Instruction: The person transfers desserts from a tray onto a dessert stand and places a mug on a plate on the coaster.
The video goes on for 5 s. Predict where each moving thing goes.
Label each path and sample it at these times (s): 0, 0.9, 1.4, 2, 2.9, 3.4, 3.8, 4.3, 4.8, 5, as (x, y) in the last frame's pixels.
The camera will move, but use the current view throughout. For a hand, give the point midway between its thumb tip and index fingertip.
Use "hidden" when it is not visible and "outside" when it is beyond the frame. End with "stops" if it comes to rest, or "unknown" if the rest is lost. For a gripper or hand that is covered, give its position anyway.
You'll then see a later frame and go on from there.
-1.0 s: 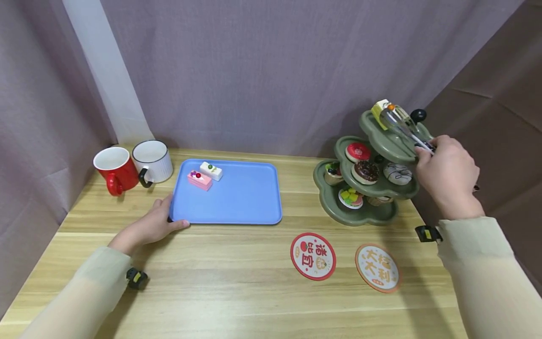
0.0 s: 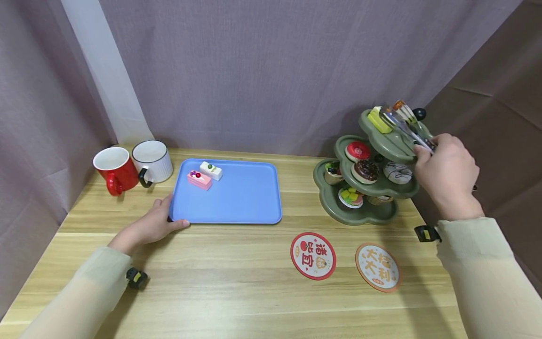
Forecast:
metal tongs: (410, 130) (359, 127) (306, 152) (276, 169) (243, 183) (234, 179) (230, 177) stops
right hand: (433, 146) (378, 141) (328, 162) (297, 180) (263, 191) (254, 187) (248, 184) stops

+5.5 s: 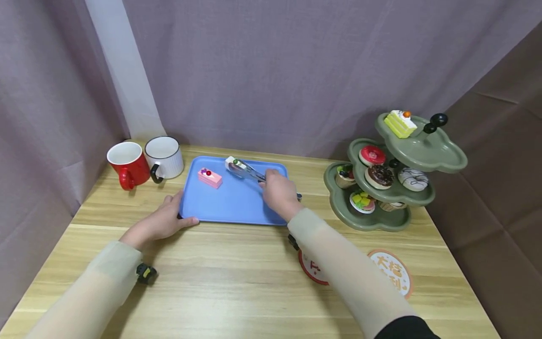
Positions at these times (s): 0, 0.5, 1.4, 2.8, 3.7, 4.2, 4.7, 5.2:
metal tongs: (252, 174) (270, 172) (349, 172) (483, 165) (470, 156) (468, 157) (476, 156) (489, 149)
white cake slice: (235, 164) (251, 161) (323, 149) (457, 136) (451, 133) (445, 139) stops
right hand: (273, 182) (291, 183) (370, 183) (508, 188) (490, 175) (488, 177) (494, 175) (503, 165)

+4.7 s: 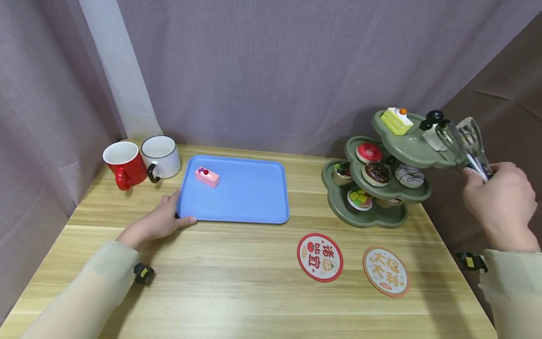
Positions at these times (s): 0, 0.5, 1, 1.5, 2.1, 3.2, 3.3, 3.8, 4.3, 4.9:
metal tongs: (471, 153) (484, 146) (458, 138) (410, 141) (359, 152) (287, 173) (278, 172) (244, 183) (225, 183) (222, 183)
right hand: (489, 171) (498, 161) (474, 152) (429, 156) (378, 168) (306, 183) (299, 184) (266, 190) (248, 191) (245, 192)

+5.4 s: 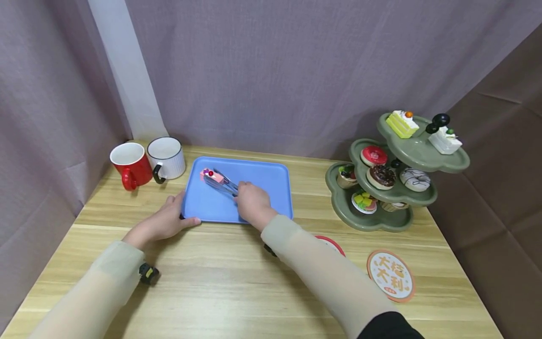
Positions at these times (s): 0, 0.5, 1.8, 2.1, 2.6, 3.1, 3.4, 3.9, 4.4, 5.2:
metal tongs: (226, 186) (226, 187) (257, 178) (266, 172) (298, 168) (375, 149) (414, 148) (450, 153) (451, 159) (452, 145)
pink cake slice: (213, 176) (212, 176) (238, 169) (246, 162) (274, 154) (343, 127) (384, 123) (422, 130) (421, 141) (417, 145)
right hand: (247, 197) (248, 196) (281, 189) (291, 185) (325, 182) (396, 162) (439, 164) (476, 173) (481, 176) (475, 164)

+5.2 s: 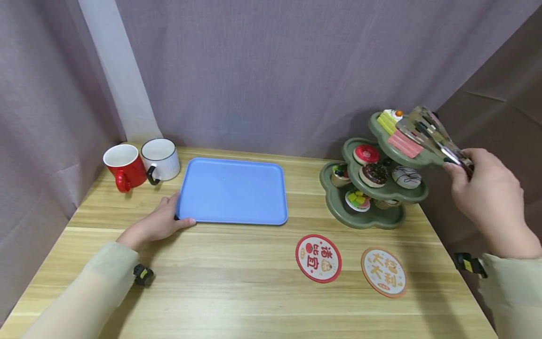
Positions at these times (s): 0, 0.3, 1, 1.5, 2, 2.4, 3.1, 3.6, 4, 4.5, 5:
metal tongs: (440, 142) (391, 141) (292, 168) (261, 183) (258, 186) (259, 187) (273, 199) stops
white mug with black handle: (160, 160) (160, 160) (160, 160) (160, 160) (160, 160) (160, 160) (160, 160) (161, 160) (162, 160) (169, 161) (204, 174)
right hand: (462, 161) (414, 158) (309, 179) (281, 192) (276, 198) (276, 199) (283, 186) (294, 194) (306, 201) (307, 202) (311, 206)

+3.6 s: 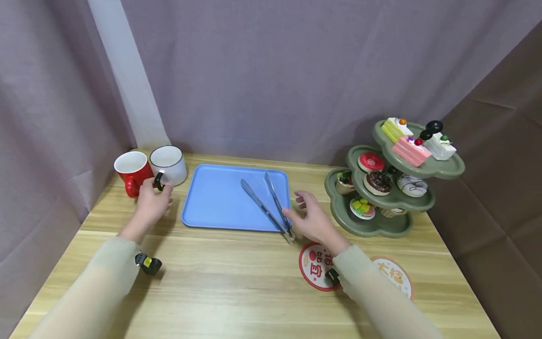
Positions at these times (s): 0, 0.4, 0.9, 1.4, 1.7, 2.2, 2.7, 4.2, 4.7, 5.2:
white mug with black handle: (169, 167) (169, 167) (176, 167) (208, 180) (236, 194) (258, 216) (270, 231) (284, 243) (287, 244) (310, 242)
left hand: (175, 181) (177, 181) (178, 184) (197, 196) (219, 208) (237, 225) (248, 237) (262, 250) (267, 251) (263, 238)
right hand: (298, 200) (309, 208) (310, 209) (314, 213) (314, 217) (311, 225) (300, 232) (289, 238) (292, 239) (315, 237)

